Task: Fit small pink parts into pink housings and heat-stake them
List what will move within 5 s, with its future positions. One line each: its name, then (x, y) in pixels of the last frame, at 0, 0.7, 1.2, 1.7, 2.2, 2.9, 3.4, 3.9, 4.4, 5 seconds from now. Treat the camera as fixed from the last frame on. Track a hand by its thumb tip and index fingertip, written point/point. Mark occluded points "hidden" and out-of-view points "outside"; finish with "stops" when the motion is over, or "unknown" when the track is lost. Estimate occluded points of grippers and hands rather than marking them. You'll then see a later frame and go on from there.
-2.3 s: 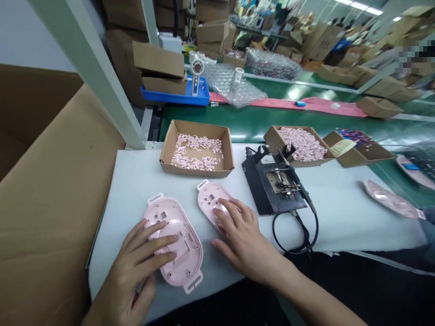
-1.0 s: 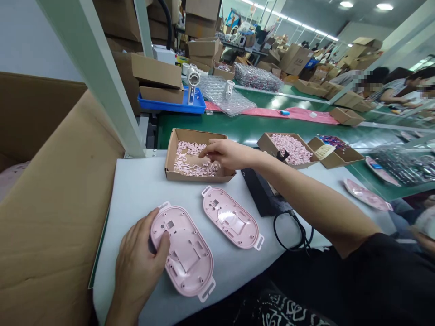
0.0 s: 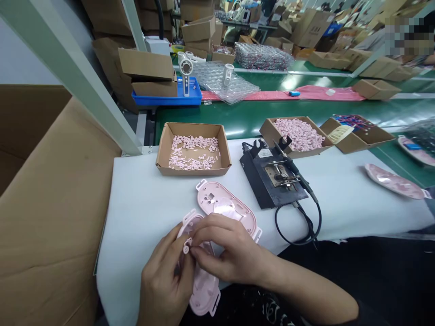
pink oval housing: (200, 264) (200, 261) (206, 266) (201, 275) (208, 279) (211, 284) (162, 245) (152, 231) (157, 225) (157, 225)
small pink plastic part: (187, 245) (194, 242) (193, 243) (198, 246) (200, 245) hidden hidden hidden hidden hidden
small pink plastic part: hidden hidden hidden hidden hidden hidden hidden hidden (228, 179) (216, 208)
left hand: (185, 250)/(191, 234) (190, 248)/(182, 223) (194, 249)/(190, 227) (197, 250)/(196, 230) (199, 247)/(200, 227) (201, 251)/(200, 227) (157, 223)/(145, 205) (142, 209)/(133, 193) (225, 217)/(213, 191) (225, 218)/(202, 191)
right hand: (196, 250)/(192, 249) (200, 245)/(196, 246) (198, 243)/(199, 245) (204, 242)/(196, 223) (204, 240)/(191, 222) (213, 243)/(190, 230) (218, 182)/(208, 170) (213, 163)/(207, 162) (231, 181)/(232, 183) (220, 210)/(223, 215)

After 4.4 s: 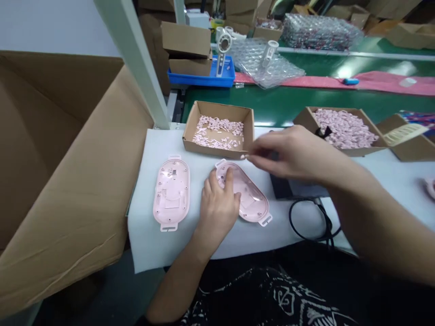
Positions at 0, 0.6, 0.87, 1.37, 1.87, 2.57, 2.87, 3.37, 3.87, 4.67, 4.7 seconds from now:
pink oval housing: (243, 192) (240, 195) (242, 196) (242, 211) stops
soldering iron: (322, 164) (322, 164) (322, 164) (322, 164) (350, 158) (408, 147) (306, 208) (309, 212) (309, 215) stops
small pink plastic part: (245, 157) (228, 184) (231, 186) hidden hidden hidden hidden hidden hidden hidden hidden
left hand: (235, 195)/(228, 169) (235, 195)/(217, 167) (230, 191)/(220, 170) (232, 194)/(232, 173) (239, 192)/(226, 174) unknown
right hand: (248, 159)/(249, 161) (231, 187)/(233, 191) (235, 185)/(237, 169) (236, 192)/(238, 185) (328, 154)/(324, 145) (371, 162)/(395, 136) (298, 205)/(300, 201) (282, 203)/(292, 204) (279, 206)/(290, 206) stops

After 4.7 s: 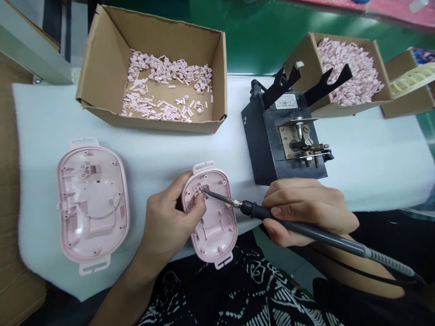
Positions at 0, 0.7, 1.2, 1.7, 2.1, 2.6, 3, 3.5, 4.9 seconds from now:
pink oval housing: (93, 206) (93, 206) (90, 241) (84, 245) stops
soldering iron: (302, 228) (245, 229) (192, 230) (178, 235) (174, 235) (175, 233) (176, 233) (184, 237) (182, 236)
left hand: (198, 194)/(199, 174) (139, 191)/(100, 154) (104, 197)/(100, 182) (103, 204)/(107, 180) (106, 203)/(111, 182) (107, 203)/(112, 181) (106, 202)/(112, 181) (106, 206)/(112, 187) (104, 209)/(113, 186)

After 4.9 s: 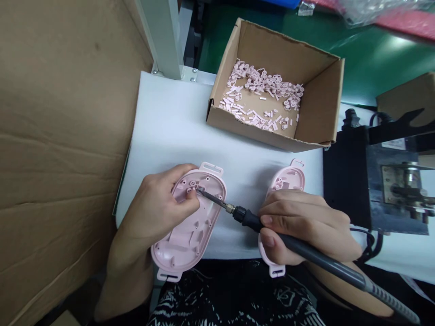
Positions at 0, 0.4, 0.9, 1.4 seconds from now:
pink oval housing: (190, 222) (189, 222) (190, 222) (239, 286)
soldering iron: (298, 245) (297, 244) (301, 245) outside
left hand: (191, 191)/(199, 172) (191, 190)/(199, 171) (190, 190)/(199, 173) (229, 245)/(232, 232)
right hand: (260, 224)/(265, 229) (260, 219)/(264, 227) (264, 228)/(269, 233) outside

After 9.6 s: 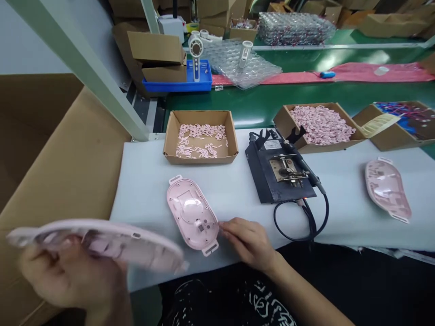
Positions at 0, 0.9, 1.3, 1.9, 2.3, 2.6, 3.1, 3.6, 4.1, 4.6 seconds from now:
pink oval housing: (193, 215) (190, 213) (189, 214) (191, 212) (198, 207) stops
pink oval housing: (102, 243) (152, 231) (152, 231) (152, 231) (152, 231) (152, 232) (159, 230) stops
small pink plastic part: hidden hidden hidden hidden (222, 215) (189, 220) (144, 255) hidden hidden hidden
left hand: (73, 239)/(79, 208) (199, 248)/(206, 243) (199, 249)/(205, 238) (200, 253)/(205, 238) (208, 243)/(211, 228) (171, 265)/(158, 257) (166, 268)/(157, 264) (166, 268)/(155, 267) (165, 267)/(158, 261) (164, 267)/(158, 262)
right hand: (227, 235)/(217, 227) (211, 233)/(204, 235) (204, 232)/(201, 232) (203, 225)/(206, 224) (215, 217)/(212, 215) (194, 224)/(187, 222) (160, 261)/(145, 264) (159, 256)/(159, 263) (152, 254)/(160, 253) (155, 250)/(159, 248)

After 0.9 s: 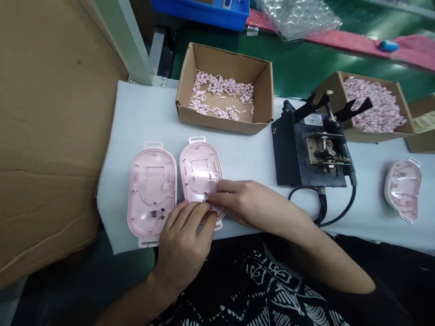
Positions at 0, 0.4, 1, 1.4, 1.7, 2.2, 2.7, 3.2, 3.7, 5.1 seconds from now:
pink oval housing: (203, 181) (201, 182) (201, 180) (210, 175) (207, 176) (207, 176) (207, 176) (207, 176) (207, 176) (222, 174)
pink oval housing: (152, 194) (152, 194) (152, 194) (152, 194) (153, 195) (159, 194) (159, 195) (160, 194) (159, 194) (146, 180)
small pink plastic part: hidden hidden hidden (247, 188) (207, 189) (143, 219) hidden hidden hidden hidden
left hand: (207, 219)/(216, 215) (206, 220)/(215, 210) (205, 223)/(213, 209) (216, 215)/(222, 201) (173, 232)/(161, 224) (166, 233)/(158, 228) (165, 232)/(155, 231) (165, 232)/(158, 226) (164, 232)/(159, 227) (148, 176)/(149, 175)
right hand: (222, 205)/(212, 206) (215, 203)/(210, 203) (213, 196)/(218, 196) (236, 189)/(235, 187) (212, 194)/(205, 191) (163, 228)/(145, 228) (160, 221)/(160, 228) (153, 219)/(160, 218) (155, 214)/(160, 213) (249, 211)/(238, 202)

